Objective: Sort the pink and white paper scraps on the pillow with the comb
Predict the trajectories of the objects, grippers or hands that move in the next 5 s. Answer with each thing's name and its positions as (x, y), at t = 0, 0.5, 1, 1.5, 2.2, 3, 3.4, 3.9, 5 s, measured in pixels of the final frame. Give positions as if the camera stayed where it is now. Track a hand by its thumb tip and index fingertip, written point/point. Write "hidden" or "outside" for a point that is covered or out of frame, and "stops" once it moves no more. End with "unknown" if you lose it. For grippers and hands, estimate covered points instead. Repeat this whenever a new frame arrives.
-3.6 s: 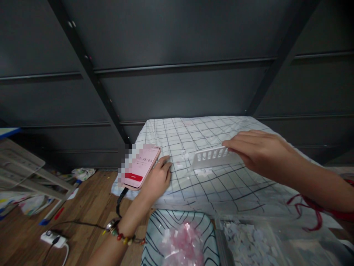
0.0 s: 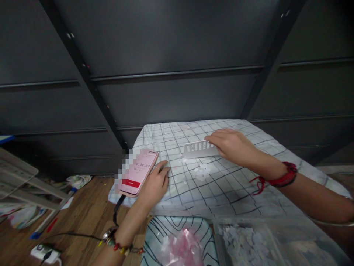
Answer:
white slotted plastic comb: (201, 149) (226, 155) (216, 151) (196, 154) (201, 143) (236, 162) (216, 156) (221, 173) (303, 196)
small pile of white paper scraps: (202, 172) (201, 171) (202, 171) (202, 172) (207, 171) (208, 176) (211, 171) (220, 184) hidden
left hand: (165, 174)/(171, 169) (166, 174)/(171, 168) (166, 174)/(171, 169) (166, 174)/(170, 169) (165, 174)/(171, 169) (166, 173)/(171, 169) (165, 173)/(170, 168) (165, 173)/(169, 167) (198, 184)/(205, 178)
right hand: (218, 142)/(209, 143) (244, 146)/(230, 147) (233, 143)/(221, 144) (209, 145)/(202, 149) (217, 137)/(207, 138) (260, 155)/(243, 156) (238, 147)/(225, 149) (239, 153)/(232, 159) (342, 191)/(314, 186)

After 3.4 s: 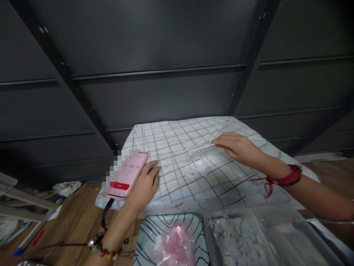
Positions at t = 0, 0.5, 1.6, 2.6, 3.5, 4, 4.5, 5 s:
white slotted plastic comb: (204, 153) (205, 169) (262, 185) (177, 151) (175, 198) (177, 191) (250, 146) (253, 150)
small pile of white paper scraps: (199, 168) (207, 180) hidden hidden hidden hidden hidden hidden
left hand: (156, 174)/(161, 168) (155, 173)/(160, 167) (187, 182)/(194, 175) (148, 186)/(155, 181) (147, 189)/(155, 189) (147, 190)/(155, 187) (171, 184)/(172, 174) (180, 188)/(180, 175)
right hand: (223, 143)/(211, 146) (224, 149)/(218, 155) (310, 178)/(287, 175) (194, 147)/(186, 150) (213, 193)/(201, 206) (214, 192)/(203, 197) (272, 131)/(266, 131) unknown

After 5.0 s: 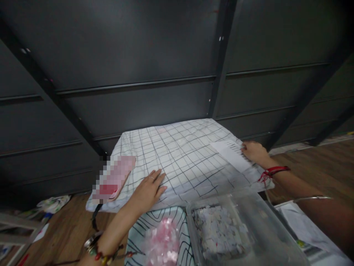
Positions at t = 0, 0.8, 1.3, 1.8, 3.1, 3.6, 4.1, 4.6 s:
white slotted plastic comb: (231, 148) (235, 154) stops
clear plastic box of white scraps: (239, 233) (241, 237) (250, 239) (288, 186) (202, 116) (196, 117) (198, 107) (198, 107)
basket lined with striped cloth: (160, 239) (161, 250) (163, 263) (155, 217) (196, 133) (196, 131) (209, 124) (216, 128)
heap of shiny pink scraps: (163, 241) (164, 247) (164, 263) (159, 210) (194, 136) (195, 134) (208, 121) (215, 125)
left hand: (164, 187)/(165, 175) (152, 220)/(158, 212) (145, 232)/(155, 232) (135, 167)/(146, 169) (182, 121)/(184, 124) (184, 120)/(185, 123) (195, 107)/(195, 111) (203, 114)/(205, 113)

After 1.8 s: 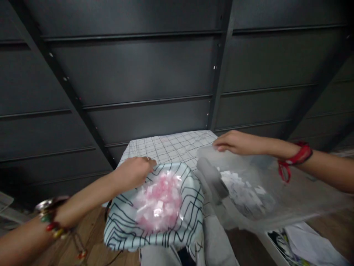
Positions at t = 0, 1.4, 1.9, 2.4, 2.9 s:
clear plastic box of white scraps: (260, 188) (201, 128) (196, 129) (197, 120) (197, 120)
basket lined with striped cloth: (156, 207) (194, 142) (194, 140) (205, 134) (212, 138)
heap of shiny pink scraps: (159, 202) (193, 143) (193, 142) (204, 132) (212, 135)
left hand: (143, 168)/(151, 171) (182, 132)/(185, 135) (184, 132)/(185, 134) (194, 121)/(194, 124) (200, 128)/(202, 126)
right hand: (215, 149)/(220, 151) (190, 116)/(189, 115) (186, 120)/(185, 118) (217, 121)/(214, 119) (221, 130)/(219, 127)

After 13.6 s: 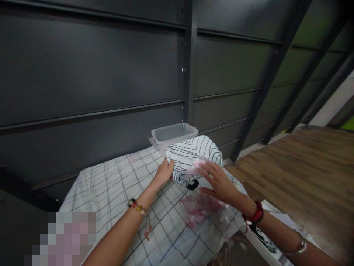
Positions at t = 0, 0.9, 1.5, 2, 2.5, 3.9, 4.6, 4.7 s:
basket lined with striped cloth: (194, 159) (181, 158) (182, 158) (187, 160) (193, 162) (179, 137) (179, 145) (177, 144)
heap of shiny pink scraps: (204, 208) (204, 208) (204, 208) (201, 206) (200, 202) (207, 200) stops
right hand: (201, 184)/(195, 170) (188, 148)/(186, 144) (195, 208)/(194, 182) (185, 213)/(183, 192) (189, 194)/(185, 196) (187, 114)/(187, 108) (190, 153)/(189, 149) (192, 147)/(191, 143)

